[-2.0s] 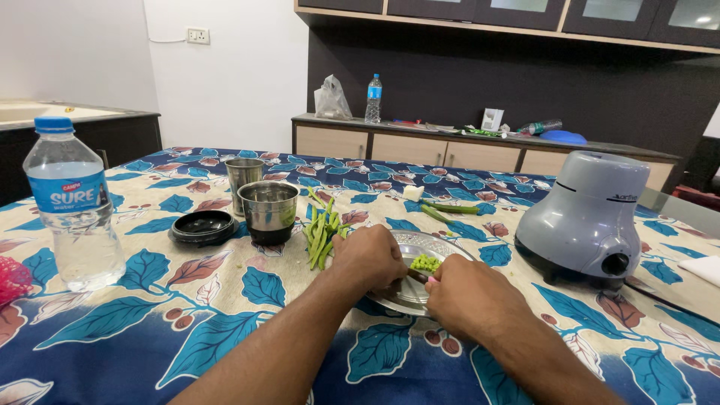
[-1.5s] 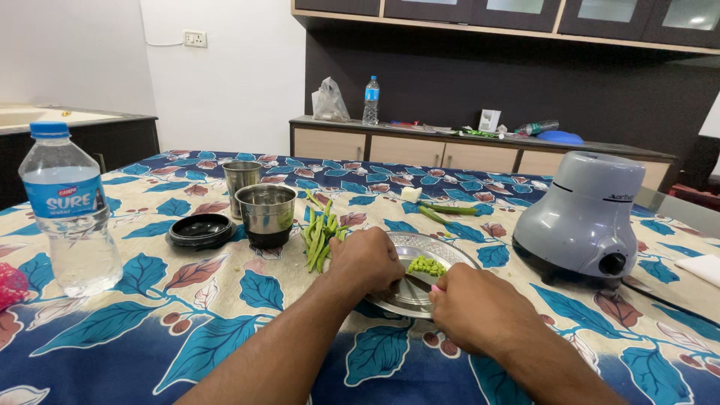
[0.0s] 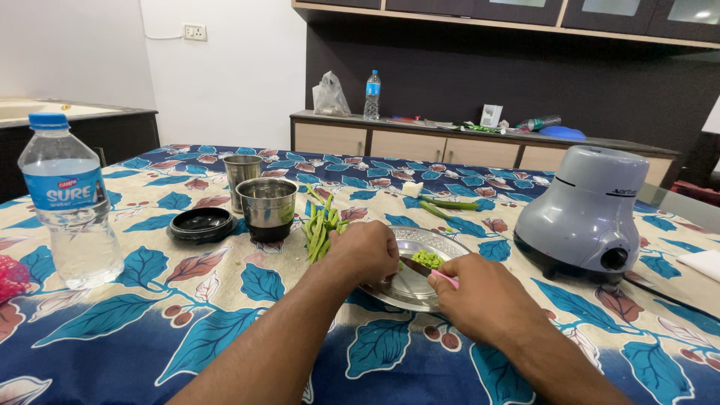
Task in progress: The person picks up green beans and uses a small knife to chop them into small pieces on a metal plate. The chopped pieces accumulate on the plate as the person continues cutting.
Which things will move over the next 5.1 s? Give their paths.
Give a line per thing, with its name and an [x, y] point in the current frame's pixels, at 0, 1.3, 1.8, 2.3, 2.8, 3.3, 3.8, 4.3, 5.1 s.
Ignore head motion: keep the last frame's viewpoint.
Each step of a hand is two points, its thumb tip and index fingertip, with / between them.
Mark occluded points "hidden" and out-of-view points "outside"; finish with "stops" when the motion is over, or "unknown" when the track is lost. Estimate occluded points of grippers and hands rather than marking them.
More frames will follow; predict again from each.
small pink-handled knife: [430, 273] [430, 274] [429, 276] [425, 280] [457, 281] [470, 256] [427, 273] [431, 275] [425, 276]
right hand: [433, 280]/[441, 281] [435, 281]/[442, 292] [429, 280]/[438, 300] [429, 288]/[438, 303] [464, 288]/[468, 296] [473, 260]/[486, 276] [428, 276]/[434, 284] [430, 277]/[433, 281] [426, 276]/[425, 274]

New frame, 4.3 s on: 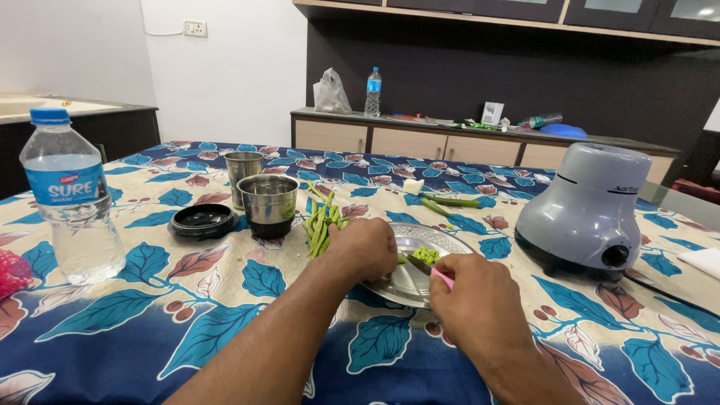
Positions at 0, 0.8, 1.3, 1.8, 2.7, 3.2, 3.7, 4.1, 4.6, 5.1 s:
small pink-handled knife: [431, 271] [425, 272] [422, 272] [435, 278] [434, 269] [423, 270] [418, 274] [426, 280] [468, 267] [455, 263]
right hand: [430, 273]/[433, 277] [426, 272]/[425, 270] [427, 276]/[427, 282] [438, 285]/[441, 282] [435, 276]/[439, 267] [429, 280]/[429, 270] [421, 275]/[419, 285] [433, 285]/[430, 283] [473, 273]/[478, 268] [456, 268]/[462, 266]

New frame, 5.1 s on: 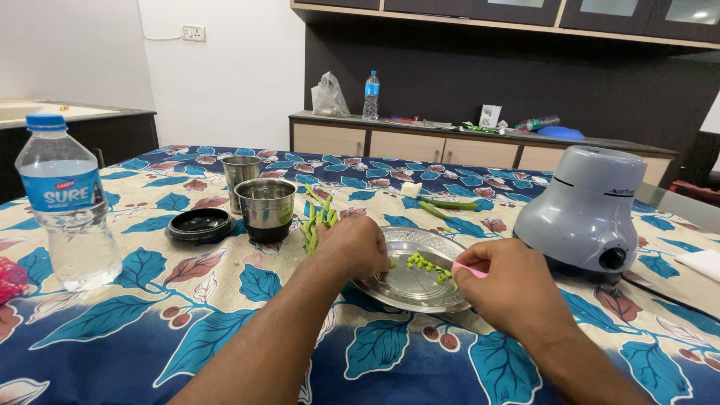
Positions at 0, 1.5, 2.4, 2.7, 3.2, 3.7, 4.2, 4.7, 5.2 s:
small pink-handled knife: [453, 266] [425, 282] [466, 262] [460, 268] [432, 273] [418, 275] [411, 281] [420, 285] [456, 276]
left hand: [383, 267]/[380, 263] [388, 266]/[382, 268] [386, 259]/[385, 260] [389, 266]/[388, 264] [384, 269]/[384, 266] [386, 263]/[379, 261] [386, 266]/[377, 260] [387, 264]/[377, 257] [387, 247]/[392, 248]
right hand: [455, 270]/[461, 268] [429, 290]/[430, 297] [472, 268]/[473, 265] [462, 272]/[465, 273] [435, 277]/[439, 270] [419, 279]/[416, 280] [416, 288]/[416, 287] [426, 294]/[426, 292] [458, 283]/[463, 273]

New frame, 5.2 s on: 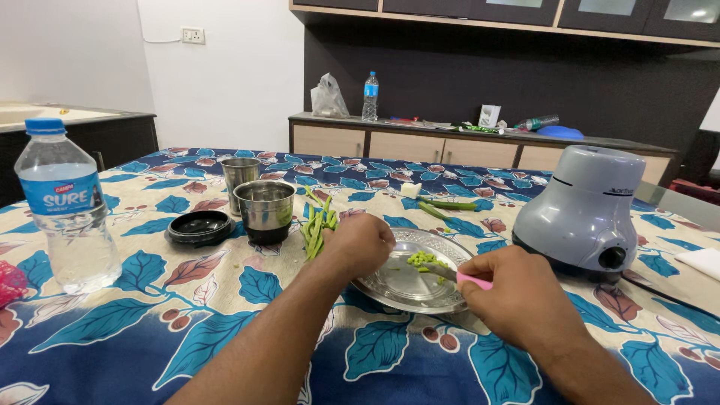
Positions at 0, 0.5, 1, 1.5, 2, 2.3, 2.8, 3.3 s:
small pink-handled knife: [457, 277] [428, 278] [467, 247] [458, 253] [459, 252] [459, 252] [459, 252] [443, 275]
green bean: hidden hidden hidden hidden [371, 234] [389, 243] [397, 254] [390, 254]
left hand: [387, 248]/[393, 249] [315, 221]/[302, 217] [309, 231]/[295, 225] [313, 231]/[297, 224] [377, 219]/[378, 223] [384, 245]/[388, 238] [391, 264]/[393, 257] [371, 255]/[379, 256]
right hand: [459, 284]/[464, 274] [430, 284]/[433, 278] [470, 259]/[472, 249] [462, 263]/[462, 259] [464, 262]/[465, 256] [463, 262]/[464, 255] [464, 263]/[465, 257] [450, 278]/[455, 274]

